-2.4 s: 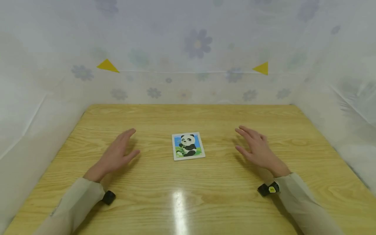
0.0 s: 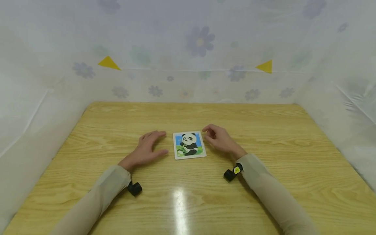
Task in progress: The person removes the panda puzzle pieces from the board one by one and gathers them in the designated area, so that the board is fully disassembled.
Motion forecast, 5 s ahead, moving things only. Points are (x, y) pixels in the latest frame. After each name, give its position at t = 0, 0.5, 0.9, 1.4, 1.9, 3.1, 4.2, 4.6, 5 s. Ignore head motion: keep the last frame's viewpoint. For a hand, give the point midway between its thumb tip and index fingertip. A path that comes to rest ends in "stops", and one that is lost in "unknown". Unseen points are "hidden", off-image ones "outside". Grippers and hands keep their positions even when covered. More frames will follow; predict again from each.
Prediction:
left hand: (168, 142) (175, 140) (176, 142) stops
right hand: (205, 134) (197, 134) (189, 135) (183, 138) (182, 139) (182, 138) (181, 138) stops

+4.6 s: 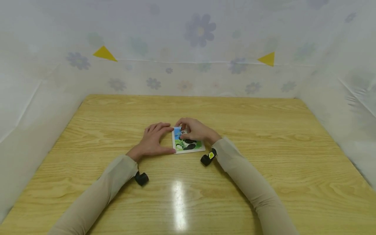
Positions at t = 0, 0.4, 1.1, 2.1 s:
blue sky corner puzzle piece: (177, 131) (178, 131) (193, 127) (216, 131)
right hand: (179, 132) (179, 131) (195, 126) (218, 129)

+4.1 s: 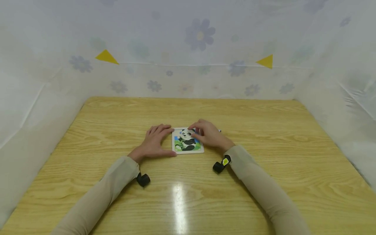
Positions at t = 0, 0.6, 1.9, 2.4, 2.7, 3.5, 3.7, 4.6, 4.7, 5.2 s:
panda face puzzle piece: (186, 133) (186, 133) (184, 132) (184, 132) (184, 131) (186, 131) (187, 130) (192, 125) (195, 124) (210, 127)
right hand: (191, 133) (186, 133) (185, 134) (185, 133) (185, 132) (184, 129) (185, 130) (192, 125) (195, 124) (209, 127)

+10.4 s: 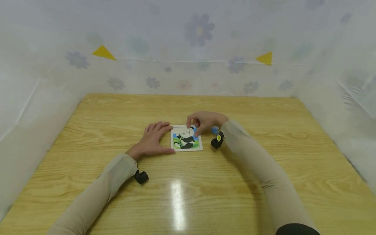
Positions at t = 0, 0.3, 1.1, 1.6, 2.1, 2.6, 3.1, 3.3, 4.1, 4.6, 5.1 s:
panda ear and sky puzzle piece: (193, 130) (193, 129) (194, 129) (194, 129) (194, 129) (195, 128) (196, 128) (196, 128) (210, 126) (225, 127) (238, 128)
right hand: (192, 133) (192, 132) (192, 132) (192, 132) (193, 131) (194, 131) (195, 130) (196, 129) (208, 127) (223, 128) (236, 129)

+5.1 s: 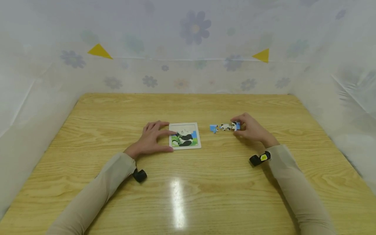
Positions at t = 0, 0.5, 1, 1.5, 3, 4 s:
right hand: (234, 127) (236, 128) (237, 127) (228, 123) (183, 131) (178, 136)

